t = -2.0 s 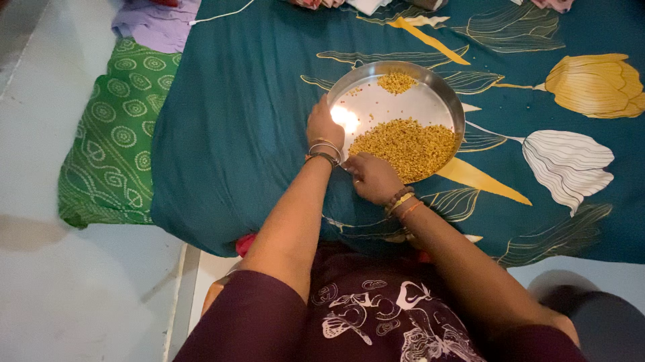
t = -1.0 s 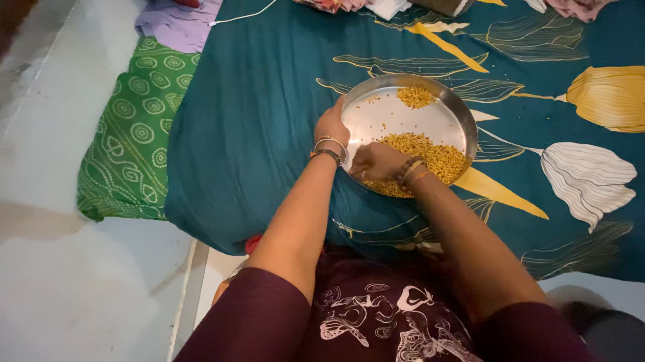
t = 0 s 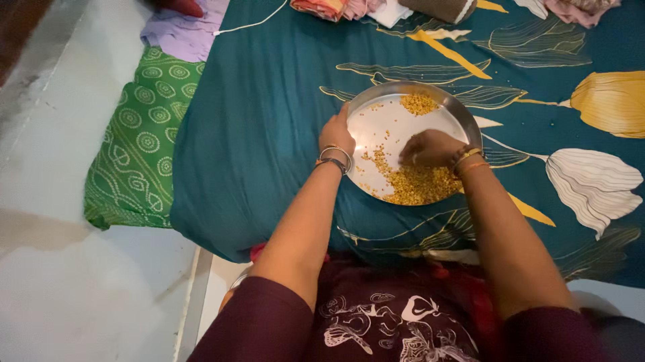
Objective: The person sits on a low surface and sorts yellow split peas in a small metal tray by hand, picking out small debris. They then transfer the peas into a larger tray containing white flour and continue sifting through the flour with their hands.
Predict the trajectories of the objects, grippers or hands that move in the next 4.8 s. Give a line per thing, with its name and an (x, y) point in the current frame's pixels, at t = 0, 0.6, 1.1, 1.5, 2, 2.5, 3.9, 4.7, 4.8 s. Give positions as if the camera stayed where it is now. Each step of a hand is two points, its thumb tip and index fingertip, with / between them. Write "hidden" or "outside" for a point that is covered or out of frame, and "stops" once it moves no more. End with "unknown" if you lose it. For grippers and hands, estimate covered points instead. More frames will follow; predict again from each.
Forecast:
right hand: (411, 158)/(403, 155) (383, 185)/(381, 181) (351, 161)/(347, 132) (377, 130)/(398, 99) (360, 160)/(358, 143) (407, 142)/(406, 127) (404, 184)/(398, 182) (376, 193)/(376, 189) (397, 189)/(394, 185)

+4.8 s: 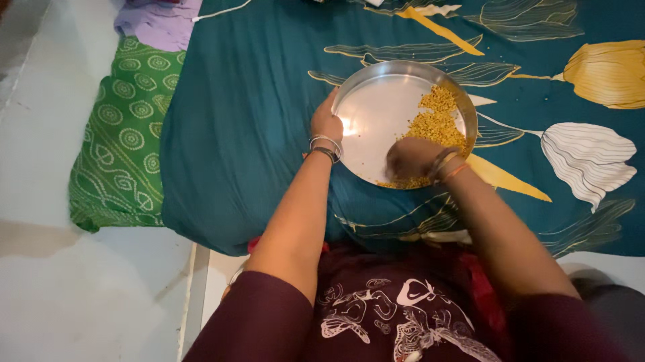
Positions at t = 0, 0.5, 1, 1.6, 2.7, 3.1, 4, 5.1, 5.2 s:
left hand: (330, 116)/(337, 89) (334, 119)/(335, 87) (371, 131)/(365, 103) (381, 134)/(363, 104) (381, 134)/(363, 103) (380, 133)/(363, 104) (374, 131)/(363, 104) stops
right hand: (392, 175)/(389, 171) (369, 150)/(380, 136) (373, 127)/(390, 96) (389, 122)/(429, 88) (397, 120)/(431, 95) (416, 143)/(436, 140) (392, 161)/(388, 158) (372, 151)/(376, 137) (373, 160)/(376, 145)

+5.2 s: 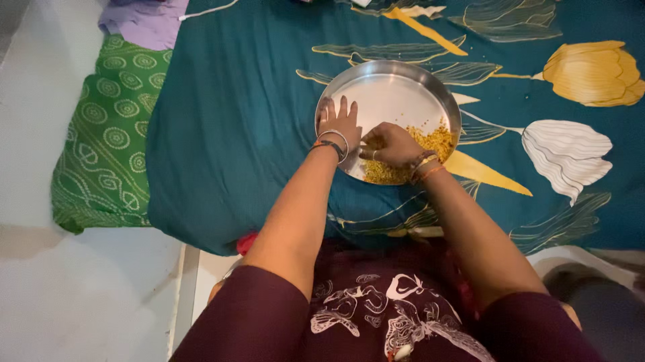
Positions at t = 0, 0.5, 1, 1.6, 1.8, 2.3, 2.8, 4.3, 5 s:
left hand: (360, 128)/(354, 102) (363, 128)/(351, 101) (363, 127)/(351, 101) (363, 126)/(352, 100) (358, 131)/(355, 100) (365, 128)/(355, 99) (366, 126)/(354, 97) (365, 125)/(371, 102) (476, 91)/(477, 88)
right hand: (362, 157)/(365, 142) (369, 172)/(367, 165) (367, 170)/(368, 165) (366, 159)/(366, 153) (351, 154)/(349, 141) (325, 146)/(326, 136) (312, 158)/(322, 152) (371, 127)/(374, 102) (485, 86)/(488, 77)

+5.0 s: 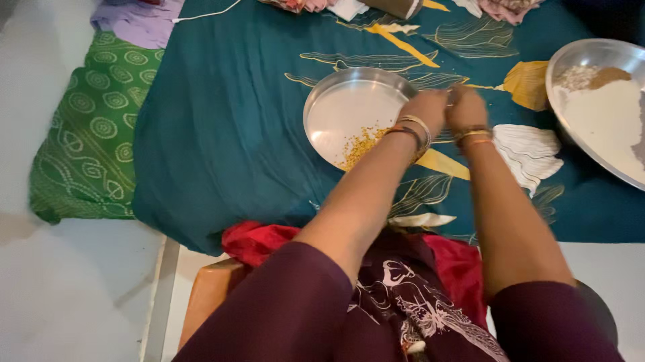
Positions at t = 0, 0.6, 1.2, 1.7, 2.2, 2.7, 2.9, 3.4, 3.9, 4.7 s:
small round steel tray of yellow split peas: (365, 121) (365, 121) (365, 121) (365, 121) (346, 125) (339, 119) (339, 116) (329, 112) (279, 92) (159, 63)
large steel basin of white flour: (610, 111) (603, 94) (543, 98) (484, 91) (491, 94) (493, 95) (492, 94) (482, 92) (435, 95) (406, 98)
left hand: (441, 101)/(442, 100) (486, 108)/(494, 100) (448, 118)/(463, 95) (415, 119)/(413, 116) (416, 137)/(417, 97) (408, 117)/(412, 94) (401, 123)/(397, 108) (390, 119)/(390, 118) (340, 114)/(338, 108) (199, 90)/(203, 80)
right hand: (448, 99)/(451, 91) (523, 116)/(529, 107) (474, 133)/(468, 118) (413, 127)/(420, 123) (417, 132)/(416, 117) (414, 123)/(415, 112) (413, 125)/(413, 114) (401, 121)/(399, 109) (336, 126)/(332, 108) (334, 160)/(325, 130)

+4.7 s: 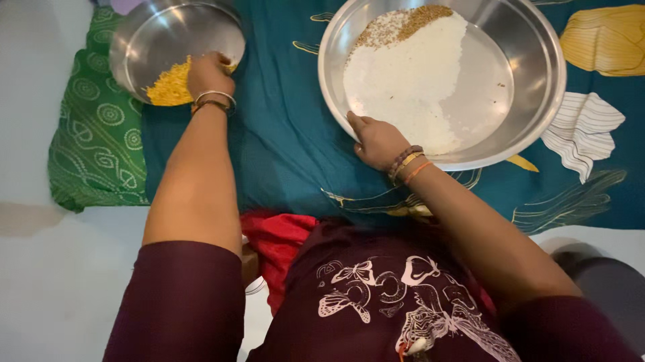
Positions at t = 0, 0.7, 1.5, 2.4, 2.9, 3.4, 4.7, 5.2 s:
small round steel tray of yellow split peas: (177, 48) (183, 31) stops
large steel basin of white flour: (441, 72) (435, 92) (401, 106) (398, 116) (390, 110) stops
left hand: (222, 72)/(225, 62) (316, 77)/(318, 59) (294, 70)/(290, 43) (322, 107)/(328, 87) (340, 107)/(325, 83) (354, 121)/(323, 84) (329, 76)/(312, 70) (345, 84)/(317, 74)
right hand: (358, 144)/(350, 112) (317, 124)/(314, 109) (388, 156)/(386, 147) (330, 172)/(321, 156) (379, 109)/(377, 87) (394, 117)/(416, 87) (334, 112)/(331, 77) (379, 138)/(365, 136)

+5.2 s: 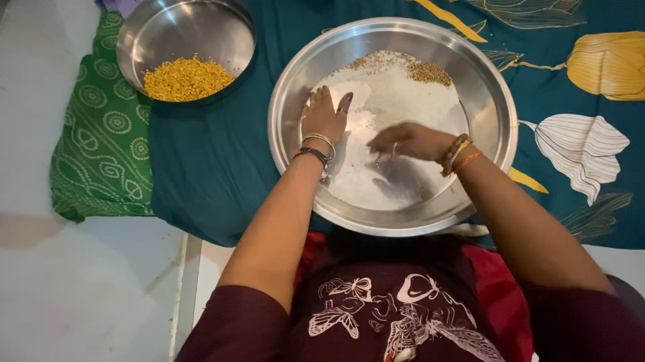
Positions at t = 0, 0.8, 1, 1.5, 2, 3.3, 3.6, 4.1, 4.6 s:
left hand: (350, 96)/(323, 86) (341, 91)/(322, 85) (340, 94)/(321, 83) (349, 99)/(324, 85) (352, 103)/(325, 87) (364, 126)/(327, 88) (364, 125)/(328, 90) (360, 119)/(324, 89) (360, 123)/(337, 92)
right hand: (385, 150)/(371, 148) (335, 163)/(328, 141) (334, 151)/(328, 117) (359, 97)/(357, 90) (429, 117)/(433, 109) (415, 87)/(408, 78) (386, 110)/(380, 101) (392, 104)/(390, 96) (437, 103)/(434, 96)

